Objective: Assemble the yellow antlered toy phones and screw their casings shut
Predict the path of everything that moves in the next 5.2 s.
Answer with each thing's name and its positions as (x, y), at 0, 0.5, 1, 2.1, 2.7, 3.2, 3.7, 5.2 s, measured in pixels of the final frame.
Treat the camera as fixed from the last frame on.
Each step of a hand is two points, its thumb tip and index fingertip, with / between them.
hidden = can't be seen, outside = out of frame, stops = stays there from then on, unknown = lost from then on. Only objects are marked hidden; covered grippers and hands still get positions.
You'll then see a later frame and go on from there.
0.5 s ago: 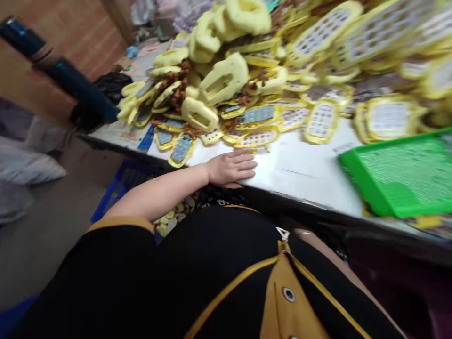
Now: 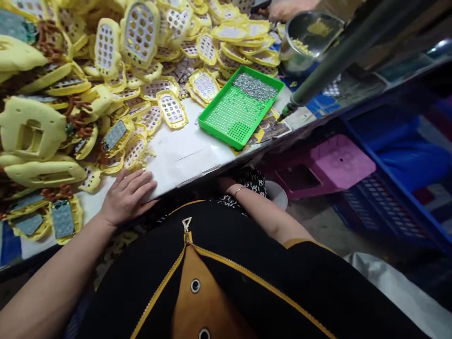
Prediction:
yellow antlered phone back shell: (32, 129) (32, 129) (8, 134) (133, 185) (159, 180) (158, 175) stops
left hand: (155, 198)/(157, 184) (155, 199)/(154, 184) (62, 162)/(37, 144) (117, 190)/(149, 170) (151, 183)/(175, 168) (150, 166)/(175, 162) (153, 163)/(175, 163) (157, 168)/(177, 176)

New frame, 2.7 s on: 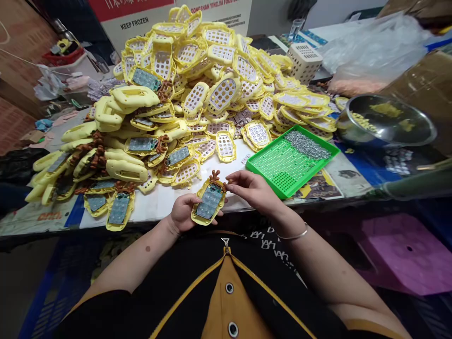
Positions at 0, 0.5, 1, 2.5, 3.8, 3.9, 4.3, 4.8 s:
yellow antlered phone back shell: (209, 202) (208, 197) (211, 192) (212, 196) (203, 184) (201, 184) (199, 193) (195, 199)
yellow phone front shell with keypad holes: (258, 135) (258, 135) (258, 135) (258, 135) (251, 129) (246, 137) (221, 183) (229, 201)
left hand: (200, 202)/(221, 195) (204, 187)/(223, 190) (206, 186)/(223, 191) (209, 191)/(223, 203) (198, 192)/(212, 181) (195, 191)/(210, 179) (188, 200)/(210, 180) (182, 203)/(211, 190)
right hand: (224, 187)/(226, 179) (227, 183)/(228, 179) (227, 178)/(229, 176) (220, 176)/(228, 181) (243, 141)/(258, 124) unknown

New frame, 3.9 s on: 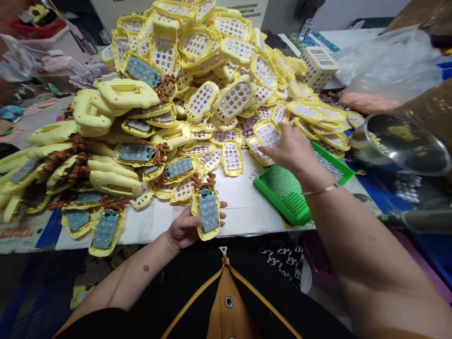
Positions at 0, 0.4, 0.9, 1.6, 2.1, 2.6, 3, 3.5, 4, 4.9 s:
yellow antlered phone back shell: (208, 212) (205, 223) (201, 232) (208, 211) (225, 215) (223, 211) (225, 216) (227, 222) (230, 219) (229, 213)
yellow phone front shell with keypad holes: (256, 150) (229, 206) (239, 233) (231, 218) (231, 213) (228, 210) (231, 216) (234, 221) (236, 216) (229, 210)
left hand: (202, 222)/(217, 202) (194, 237)/(217, 201) (187, 244)/(218, 215) (218, 219)/(214, 199) (235, 222)/(228, 198) (236, 210)/(223, 190) (240, 218)/(230, 193) (231, 219)/(222, 196) (234, 214)/(222, 200) (226, 220)/(234, 207)

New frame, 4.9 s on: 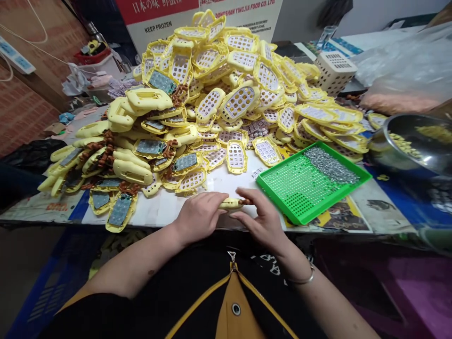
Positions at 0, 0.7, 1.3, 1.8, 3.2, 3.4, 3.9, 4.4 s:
yellow antlered phone back shell: (226, 203) (227, 202) (224, 200) (220, 184) (255, 199) (255, 198) (255, 198) (252, 209)
yellow phone front shell with keypad holes: (227, 202) (228, 200) (225, 199) (222, 187) (255, 201) (255, 199) (255, 199) (253, 211)
dark electric screwdriver: (436, 239) (436, 239) (436, 239) (436, 239) outside outside (448, 203) (430, 226)
left hand: (222, 210)/(232, 199) (217, 209)/(226, 197) (212, 203)/(216, 193) (225, 194)/(226, 185) (266, 190)/(260, 186) (265, 189)/(260, 186) (265, 190)/(260, 186) (264, 204)/(260, 199)
right hand: (234, 210)/(240, 194) (231, 206)/(236, 186) (234, 203)/(234, 195) (239, 191)/(248, 174) (344, 180)/(365, 162) (336, 183)/(353, 172) (317, 184)/(331, 171) (340, 204)/(362, 186)

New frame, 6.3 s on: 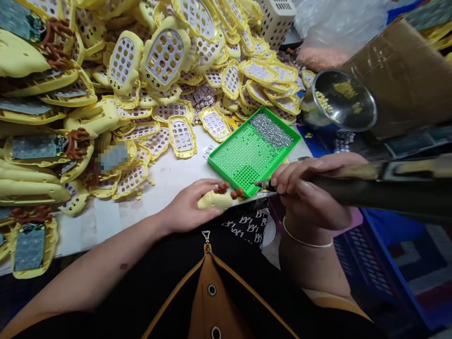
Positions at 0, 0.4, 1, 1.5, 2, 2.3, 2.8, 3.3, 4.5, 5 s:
yellow antlered phone back shell: (214, 201) (243, 203) (204, 202) (204, 201) (202, 205) (202, 213) (203, 214) (199, 216) (204, 195) (200, 191)
yellow phone front shell with keypad holes: (215, 202) (243, 205) (204, 204) (204, 202) (203, 207) (203, 215) (204, 216) (199, 218) (205, 196) (200, 193)
dark electric screwdriver: (374, 186) (405, 200) (402, 191) (378, 186) (370, 185) (366, 228) (333, 243) (295, 243) (376, 203) (360, 252)
left hand: (223, 210)/(226, 193) (238, 210)/(247, 210) (213, 195)/(209, 189) (211, 196)/(209, 187) (210, 203)/(208, 191) (212, 210)/(210, 198) (215, 211)/(214, 199) (212, 212)/(209, 206) (210, 193)/(204, 178) (203, 185)/(196, 175)
right hand: (300, 187)/(321, 172) (324, 192)/(351, 177) (286, 183)/(304, 171) (272, 181)/(288, 168) (273, 183)/(287, 170) (299, 217)/(320, 202) (256, 234)/(275, 223) (198, 227)/(213, 225) (274, 192)/(286, 182) (291, 239)/(312, 226)

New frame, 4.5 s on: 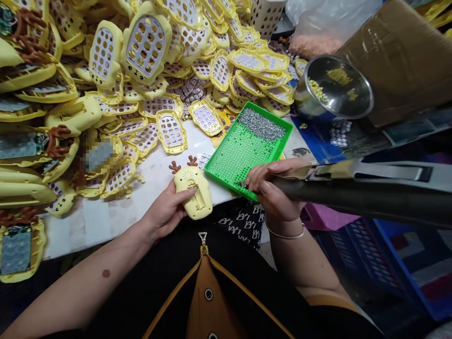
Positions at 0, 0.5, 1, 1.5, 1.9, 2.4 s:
dark electric screwdriver: (364, 188) (340, 241) (308, 245) (354, 227) (365, 181) (356, 168)
left hand: (199, 189)/(194, 175) (191, 181)/(186, 172) (194, 182)/(187, 174) (195, 182)/(187, 172) stops
right hand: (259, 184)/(271, 172) (272, 231)/(289, 215) (214, 229)/(225, 226) (272, 217)/(292, 207) (274, 177)/(287, 167) (262, 168)/(270, 159)

